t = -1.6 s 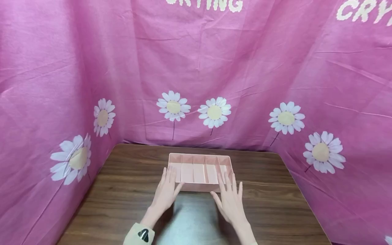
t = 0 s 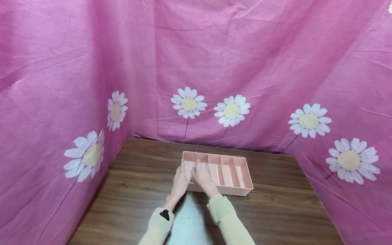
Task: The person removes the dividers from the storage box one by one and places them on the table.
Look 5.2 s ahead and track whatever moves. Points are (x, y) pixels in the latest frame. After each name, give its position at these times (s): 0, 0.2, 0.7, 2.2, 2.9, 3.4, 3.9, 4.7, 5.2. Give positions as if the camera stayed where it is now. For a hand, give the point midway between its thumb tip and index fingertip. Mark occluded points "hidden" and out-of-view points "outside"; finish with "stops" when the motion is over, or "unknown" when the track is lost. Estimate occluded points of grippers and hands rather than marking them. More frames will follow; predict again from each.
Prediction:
pink plastic divider: (195, 167) (196, 166) (197, 163) (247, 172) (280, 182) (271, 183) stops
right hand: (199, 167) (199, 166) (201, 161) (256, 168) (296, 180) (283, 181) (279, 183) stops

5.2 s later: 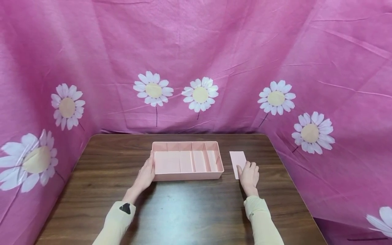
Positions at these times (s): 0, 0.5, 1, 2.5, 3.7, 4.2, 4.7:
right hand: (248, 166) (249, 166) (244, 154) (182, 161) (183, 155) (184, 152) (185, 148)

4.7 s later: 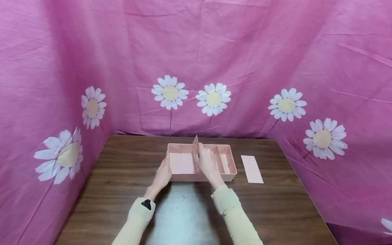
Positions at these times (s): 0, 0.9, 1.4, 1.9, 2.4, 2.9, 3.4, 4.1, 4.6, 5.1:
pink plastic divider: (195, 154) (223, 151) (255, 163) (263, 178) (261, 199) (261, 209) (261, 212) stops
right hand: (201, 149) (231, 148) (265, 161) (274, 176) (272, 196) (274, 207) (273, 212) (269, 215) (246, 176) (212, 162)

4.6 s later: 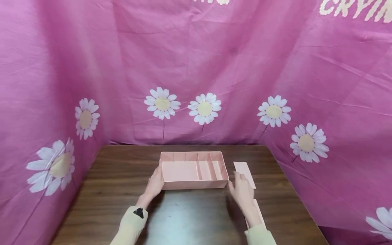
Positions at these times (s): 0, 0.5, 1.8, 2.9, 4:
pink plastic divider: (198, 167) (198, 167) (199, 164) (199, 159) (194, 202)
right hand: (237, 180) (204, 168) (205, 163) (208, 156) (204, 202)

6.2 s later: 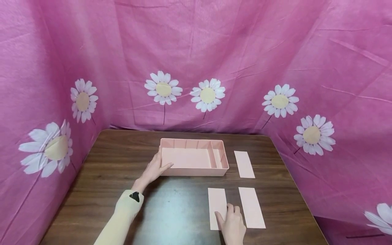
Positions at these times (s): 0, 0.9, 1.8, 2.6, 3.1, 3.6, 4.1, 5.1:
pink plastic divider: (212, 155) (212, 155) (211, 153) (212, 146) (203, 147) (192, 166) (179, 192) (174, 205)
right hand: (227, 212) (222, 158) (218, 156) (222, 144) (213, 147) (201, 167) (187, 191) (182, 209)

